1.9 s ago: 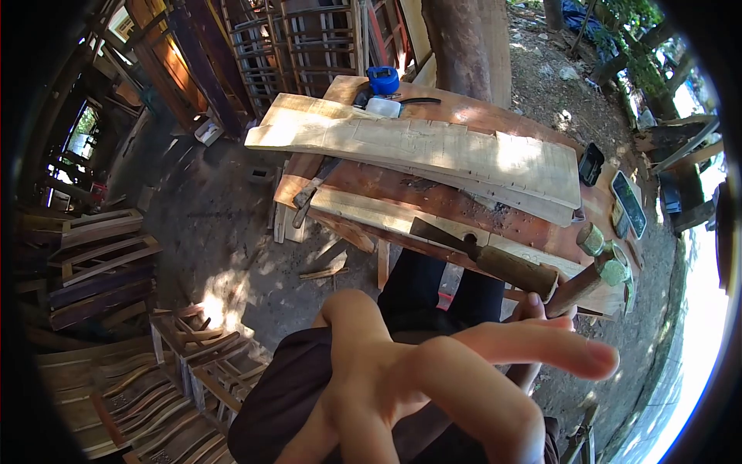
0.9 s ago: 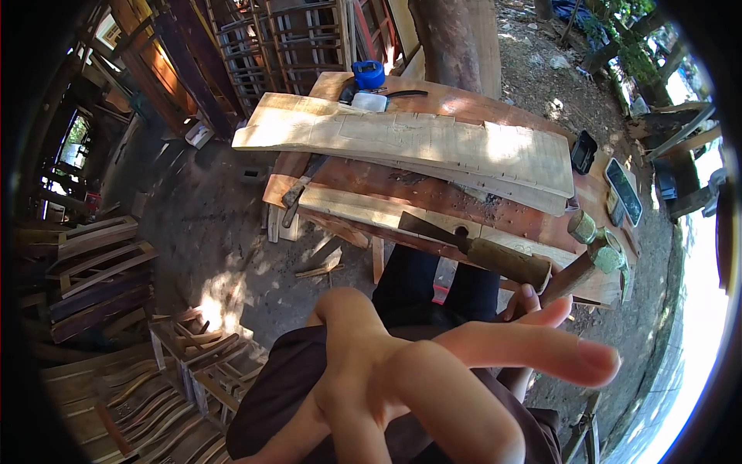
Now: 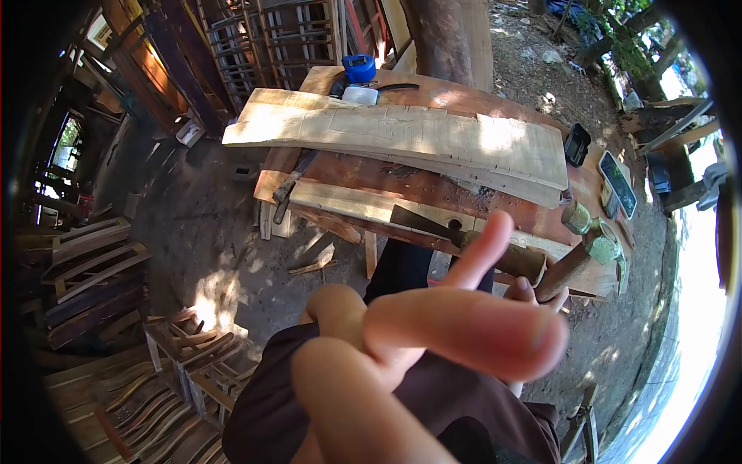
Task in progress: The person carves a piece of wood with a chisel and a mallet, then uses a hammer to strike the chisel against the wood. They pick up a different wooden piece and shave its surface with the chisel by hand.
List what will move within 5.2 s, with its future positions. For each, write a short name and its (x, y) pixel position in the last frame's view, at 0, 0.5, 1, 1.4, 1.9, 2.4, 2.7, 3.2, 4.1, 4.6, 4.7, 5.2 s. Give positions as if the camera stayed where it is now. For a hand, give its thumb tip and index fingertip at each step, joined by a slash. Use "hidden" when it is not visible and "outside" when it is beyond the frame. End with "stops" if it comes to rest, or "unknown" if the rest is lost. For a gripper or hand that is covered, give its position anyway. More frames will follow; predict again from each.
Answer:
wooden-handled chisel: (466, 240) (466, 240) (445, 244) (437, 248) (423, 249) (414, 242) (403, 238) (381, 237) (376, 237) (361, 235) (355, 230) (338, 226)
claw hammer with wooden handle: (563, 273) (564, 265) (604, 320) (580, 327) (574, 321) (570, 321) (540, 309) (535, 302) (525, 310) (516, 308) (515, 303) (508, 294)
left hand: (496, 368)/(502, 260) (511, 284)/(520, 199) (495, 244)/(486, 238) (489, 249)/(482, 241) (481, 244)/(473, 238) (471, 239)/(461, 233) (467, 238)/(456, 230) (455, 235)/(444, 228) (439, 235)/(431, 223) (426, 227)/(414, 218) (420, 222)/(408, 214) (403, 220)/(392, 211)
right hand: (520, 278)/(532, 249) (522, 273)/(535, 245) (594, 304)/(587, 305) (557, 317)/(560, 318) (552, 310)/(554, 318) (547, 310)/(550, 317) (517, 306)/(524, 305) (511, 297)/(515, 305) (507, 294)/(511, 299) (489, 293)/(497, 290) (491, 295)/(503, 282) (480, 286)/(484, 291)

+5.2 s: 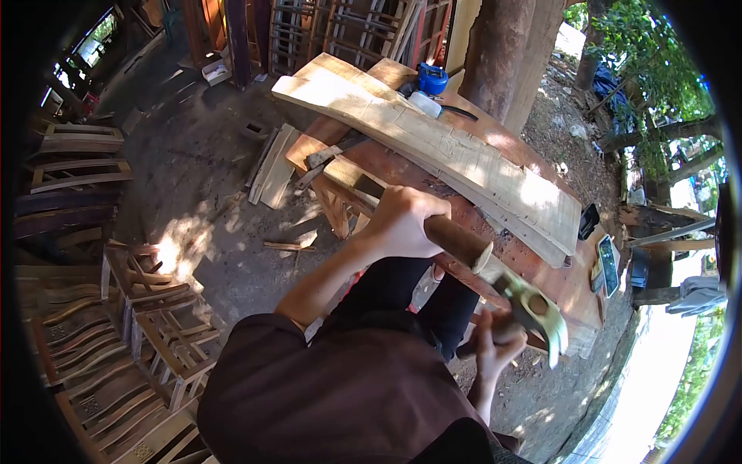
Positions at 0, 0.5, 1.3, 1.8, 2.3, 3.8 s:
wooden-handled chisel: (422, 222) (412, 216) (400, 209) (387, 202) (469, 257) (467, 259)
claw hammer with wooden handle: (509, 328) (505, 323) (509, 336) (512, 335) (543, 364) (536, 368)
left hand: (444, 235)/(440, 223) (437, 229)/(427, 218) (423, 223)/(416, 210) (410, 214)/(403, 202) (489, 274)/(487, 261) (489, 275)/(485, 266)
right hand: (486, 314)/(488, 320) (484, 311)/(487, 318) (490, 312)/(487, 317) (495, 310)/(492, 317) (529, 346)/(530, 347) (524, 346)/(524, 351)

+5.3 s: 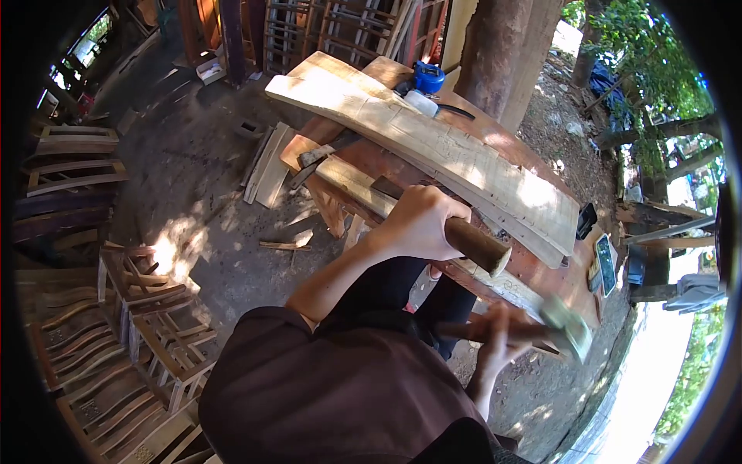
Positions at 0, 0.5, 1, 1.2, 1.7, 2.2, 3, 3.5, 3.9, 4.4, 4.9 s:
wooden-handled chisel: (441, 225) (419, 211) (395, 195) (396, 195) (384, 190) (374, 181) (456, 281) (447, 276) (444, 268) (441, 276) (308, 231)
claw hammer with wooden handle: (518, 332) (502, 308) (542, 279) (510, 292) (488, 282) (474, 277) (529, 388) (513, 383) (522, 381) (572, 357) (571, 346)
left hand: (462, 242)/(454, 229) (438, 219)/(431, 207) (419, 211)/(411, 197) (419, 212)/(412, 199) (412, 209)/(404, 196) (399, 197)/(389, 186) (478, 294)/(481, 285) (465, 289)/(470, 278) (463, 281)/(469, 270) (463, 285)/(462, 277) (333, 212)/(323, 224)
right hand: (505, 311)/(499, 322) (485, 288)/(483, 303) (506, 261)/(508, 273) (488, 283)/(493, 292) (465, 288)/(469, 304) (447, 282)/(452, 292) (523, 370)/(521, 372) (507, 360)/(505, 362) (511, 356)/(507, 359) (563, 338)/(562, 349) (569, 337)/(582, 342)

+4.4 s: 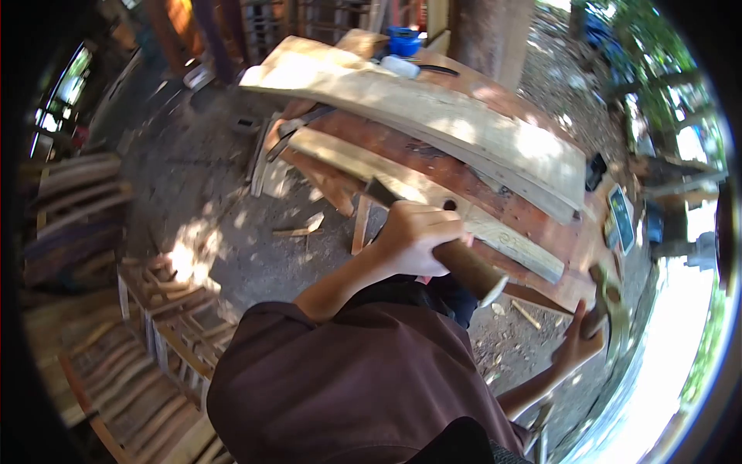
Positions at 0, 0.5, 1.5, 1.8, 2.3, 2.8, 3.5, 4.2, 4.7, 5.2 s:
wooden-handled chisel: (434, 241) (286, 211) (527, 266) (554, 285) (591, 311) (575, 307) (518, 279) (444, 214) (581, 185) (607, 232)
claw hammer with wooden handle: (592, 321) (592, 309) (597, 294) stops
narrow wooden slat with a knot hole: (424, 194) (424, 194) (424, 194) (424, 194) (424, 194) (424, 194) (424, 194) (424, 194) (499, 91) (554, 85)
left hand: (459, 249)/(456, 240) (309, 188)/(301, 202) (514, 298)/(521, 230) (524, 300)/(522, 252) (468, 409)/(463, 408) (461, 386)/(453, 382) (461, 397)/(462, 393) (336, 213)/(350, 217) unknown
right hand: (581, 301)/(581, 313) (589, 299)/(603, 304) (524, 311)/(560, 254) (546, 306)/(557, 261) (585, 322)/(599, 284) (568, 321)/(577, 279) (504, 290)/(510, 264) (443, 217)/(440, 185) (541, 184)/(562, 129) (594, 209)/(591, 202)

